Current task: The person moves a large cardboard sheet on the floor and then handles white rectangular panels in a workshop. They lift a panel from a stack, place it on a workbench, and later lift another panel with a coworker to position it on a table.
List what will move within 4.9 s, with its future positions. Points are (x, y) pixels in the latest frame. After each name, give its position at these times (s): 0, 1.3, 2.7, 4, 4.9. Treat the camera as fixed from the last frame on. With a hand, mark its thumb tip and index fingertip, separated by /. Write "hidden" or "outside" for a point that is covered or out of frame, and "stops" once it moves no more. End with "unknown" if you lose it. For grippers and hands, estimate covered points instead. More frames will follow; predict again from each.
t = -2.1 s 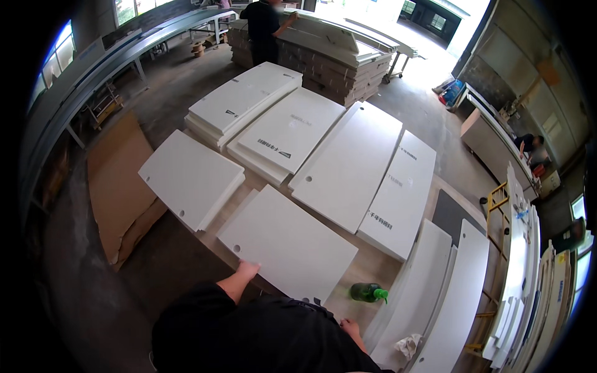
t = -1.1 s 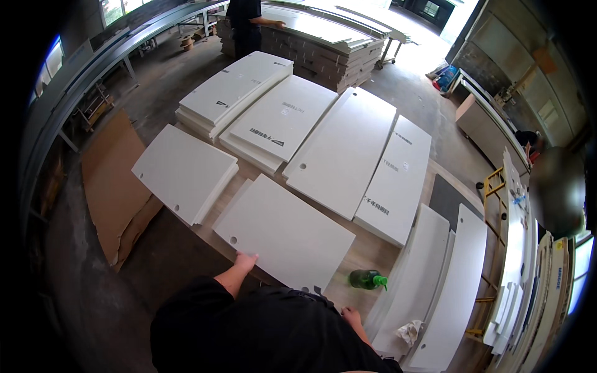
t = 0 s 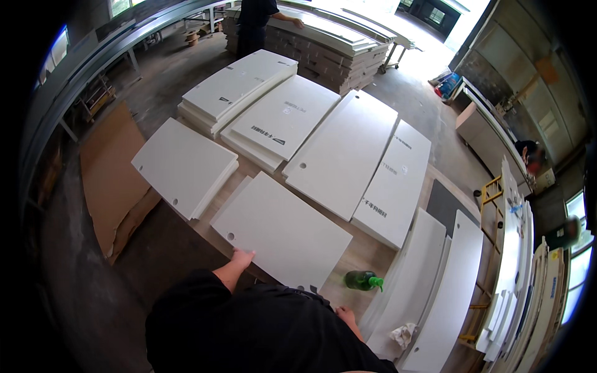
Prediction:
left hand: (254, 253)/(232, 248) (255, 254)/(233, 249) (247, 257)/(231, 250) (264, 242)/(252, 226) (257, 234)/(246, 219)

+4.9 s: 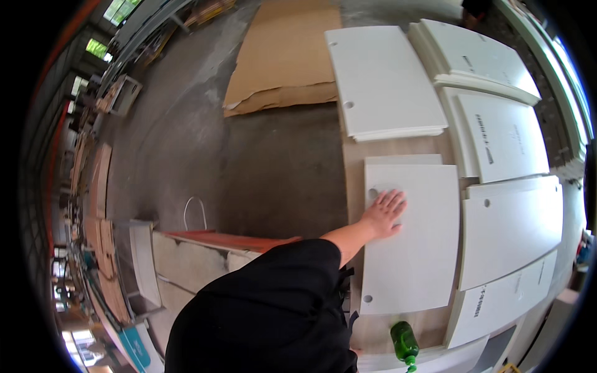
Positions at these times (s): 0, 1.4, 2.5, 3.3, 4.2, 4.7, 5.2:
left hand: (398, 225)/(401, 200) (371, 258)/(387, 221) (248, 242)/(258, 234) (153, 247)/(156, 248) (126, 149)/(128, 150) (167, 87)/(168, 88) (201, 93)/(203, 96)
right hand: (361, 326)/(363, 330) (326, 336)/(331, 335) (331, 298)/(329, 303) (190, 189)/(197, 192) (166, 154)/(170, 157) (159, 117)/(162, 119) (194, 120)/(197, 124)

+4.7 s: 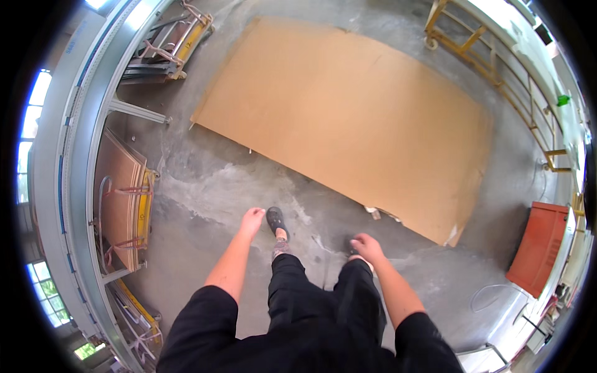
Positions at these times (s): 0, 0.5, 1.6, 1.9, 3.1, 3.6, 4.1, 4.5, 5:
large brown cardboard sheet: (350, 117) (350, 117) (351, 153) (336, 142) (311, 212) (340, 161) stops
left hand: (264, 212)/(263, 212) (290, 171)/(287, 177) (285, 162)/(289, 163) (273, 187)/(277, 186) (267, 243)/(275, 246) (248, 295)/(244, 294) (271, 316)/(269, 312) (301, 305)/(295, 296) (393, 343)/(391, 334)
right hand: (355, 242)/(358, 239) (347, 197)/(344, 202) (354, 192)/(351, 189) (344, 221)/(340, 216) (334, 272)/(331, 269) (296, 315)/(299, 312) outside/(322, 371) outside outside

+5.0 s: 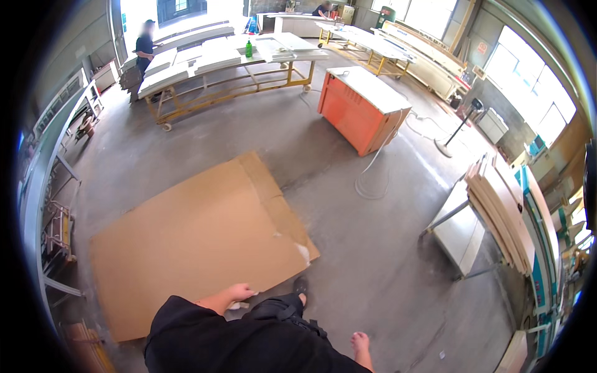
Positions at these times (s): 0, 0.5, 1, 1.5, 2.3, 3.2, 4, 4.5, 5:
yellow wheeled worktable loaded with white panels: (224, 51) (224, 51) (224, 51) (224, 51) (224, 51) (217, 56) (213, 51) stops
left hand: (253, 293)/(250, 292) (315, 211)/(310, 213) (314, 186)/(308, 191) (325, 145)/(320, 151) (257, 114)/(258, 119) (188, 94)/(190, 96) (185, 89)/(184, 91) (183, 92)/(184, 93) (178, 96)/(181, 99)
right hand: (353, 334)/(353, 332) (384, 285)/(382, 287) (395, 199)/(396, 201) (384, 151)/(384, 154) (296, 89)/(298, 91) (253, 72)/(252, 77) (259, 71)/(259, 74) (259, 72)/(258, 73) (250, 68)/(250, 71)

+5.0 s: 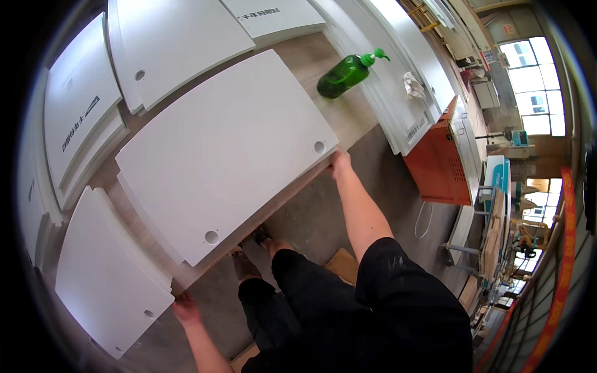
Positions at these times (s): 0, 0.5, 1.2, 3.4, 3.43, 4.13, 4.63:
yellow wheeled worktable loaded with white panels: (173, 33) (180, 33) (179, 35) (218, 39) (220, 38) (240, 12) (240, 12)
left hand: (169, 295)/(170, 285) (162, 295)/(163, 285) (169, 282)/(171, 275) (266, 257)/(256, 254) (271, 240)/(259, 232) (262, 168)/(237, 155) (268, 160)/(242, 146)
right hand: (336, 142)/(329, 146) (330, 147)/(326, 151) (338, 152)/(332, 151) (350, 163)/(338, 175) (350, 164)/(338, 175) (449, 109)/(428, 115) outside

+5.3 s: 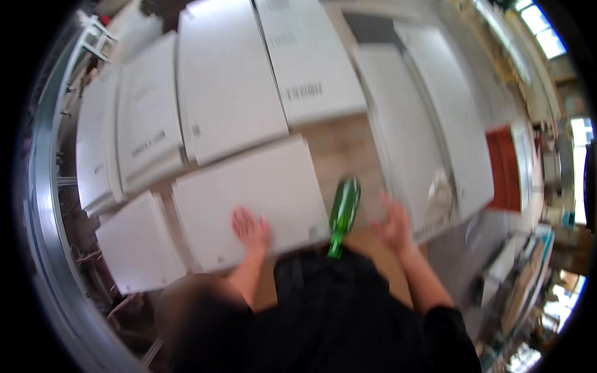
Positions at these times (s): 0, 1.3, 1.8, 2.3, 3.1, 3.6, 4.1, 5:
left hand: (262, 217)/(243, 207) (348, 188)/(342, 152) (434, 223)/(448, 205) (416, 220)/(424, 196) (417, 222)/(422, 203) (408, 226)/(408, 206) (488, 200)/(496, 184) (507, 178)/(501, 176)
right hand: (373, 219)/(383, 196) (368, 299)/(366, 301) (340, 312)/(340, 312) (359, 317)/(354, 316) (479, 184)/(487, 176) (483, 192)/(484, 185) (509, 253)/(509, 253) (523, 210)/(521, 209)

